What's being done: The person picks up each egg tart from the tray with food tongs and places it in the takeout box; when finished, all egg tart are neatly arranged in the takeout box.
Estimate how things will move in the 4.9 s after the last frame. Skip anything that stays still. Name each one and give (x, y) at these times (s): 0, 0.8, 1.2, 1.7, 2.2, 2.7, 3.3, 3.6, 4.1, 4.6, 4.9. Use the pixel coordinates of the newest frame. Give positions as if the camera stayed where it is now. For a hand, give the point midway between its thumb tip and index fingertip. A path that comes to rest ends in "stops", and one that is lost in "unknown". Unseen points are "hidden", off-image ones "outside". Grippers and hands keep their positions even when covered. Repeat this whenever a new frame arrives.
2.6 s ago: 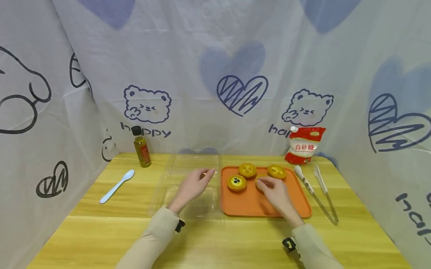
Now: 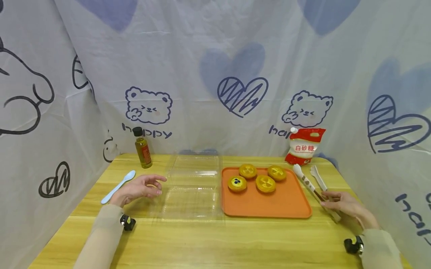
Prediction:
white-tipped metal food tongs: (317, 191) (307, 184) (301, 184) (297, 184) (297, 184) (297, 184) (292, 180) (285, 176) (270, 180) (255, 181) (247, 181)
egg tart with yellow fruit topping: (277, 173) (277, 173) (277, 173) (277, 173) (278, 172) (277, 172) (272, 167) (263, 165) (248, 169) (232, 172) (224, 174)
right hand: (314, 195) (305, 189) (301, 187) (296, 187) (297, 188) (299, 186) (296, 183) (289, 180) (275, 182) (262, 183) (255, 184)

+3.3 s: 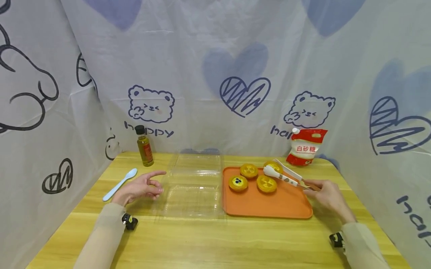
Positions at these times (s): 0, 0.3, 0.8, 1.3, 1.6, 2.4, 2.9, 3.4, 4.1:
white-tipped metal food tongs: (294, 179) (287, 177) (270, 179) (256, 180) (247, 181) (226, 187) (219, 188) (216, 187) (207, 187)
egg tart with yellow fruit topping: (273, 167) (265, 165) (249, 168) (234, 172) (226, 173) (204, 182) (197, 183) (194, 182) (186, 186)
right hand: (297, 183) (290, 180) (276, 182) (263, 183) (256, 184) (235, 188) (230, 189) (226, 188) (219, 186)

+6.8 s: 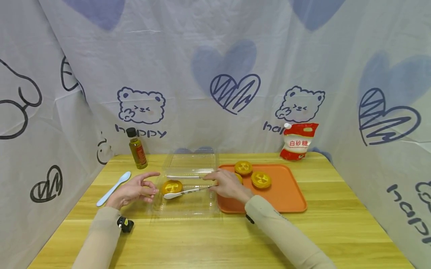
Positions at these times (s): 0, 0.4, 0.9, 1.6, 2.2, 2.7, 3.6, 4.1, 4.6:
white-tipped metal food tongs: (193, 186) (195, 185) (201, 184) (214, 181) (228, 178) (243, 176) (259, 177) (272, 178) (279, 180)
right hand: (204, 182) (206, 182) (213, 180) (227, 181) (239, 179) (251, 177) (269, 179) (281, 180) (286, 183)

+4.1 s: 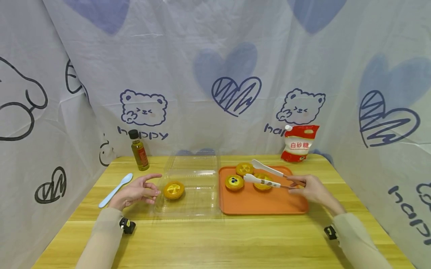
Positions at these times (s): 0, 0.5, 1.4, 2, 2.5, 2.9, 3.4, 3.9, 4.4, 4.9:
white-tipped metal food tongs: (273, 179) (280, 181) (284, 187) (284, 188) (283, 187) (282, 185) (279, 182) (268, 181) (258, 181) (250, 181)
egg tart with yellow fruit topping: (263, 182) (263, 182) (263, 182) (263, 181) (261, 181) (260, 178) (256, 175) (246, 175) (236, 176) (228, 176)
right hand: (282, 181) (287, 184) (291, 190) (291, 190) (290, 189) (289, 187) (286, 184) (278, 183) (268, 183) (260, 183)

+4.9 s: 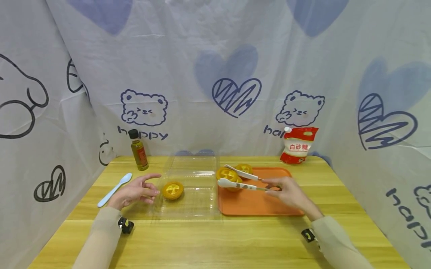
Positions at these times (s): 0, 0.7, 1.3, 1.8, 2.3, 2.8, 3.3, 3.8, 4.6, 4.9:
white-tipped metal food tongs: (249, 182) (232, 186) (218, 191) (212, 195) (207, 199) (203, 201) (207, 196) (208, 198) (204, 198) (205, 196)
egg tart with yellow fruit topping: (227, 176) (208, 180) (196, 191) (190, 196) (185, 202) (182, 204) (183, 204) (181, 206) (177, 205) (177, 206)
right hand: (259, 184) (242, 187) (231, 190) (225, 193) (219, 196) (216, 195) (221, 192) stops

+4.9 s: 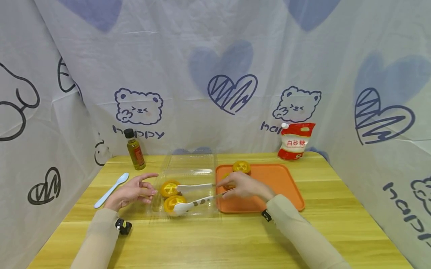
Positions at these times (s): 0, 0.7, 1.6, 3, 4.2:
white-tipped metal food tongs: (203, 194) (203, 197) (209, 191) (245, 178) (253, 182)
right hand: (217, 190) (217, 191) (222, 187) (253, 180) (261, 182)

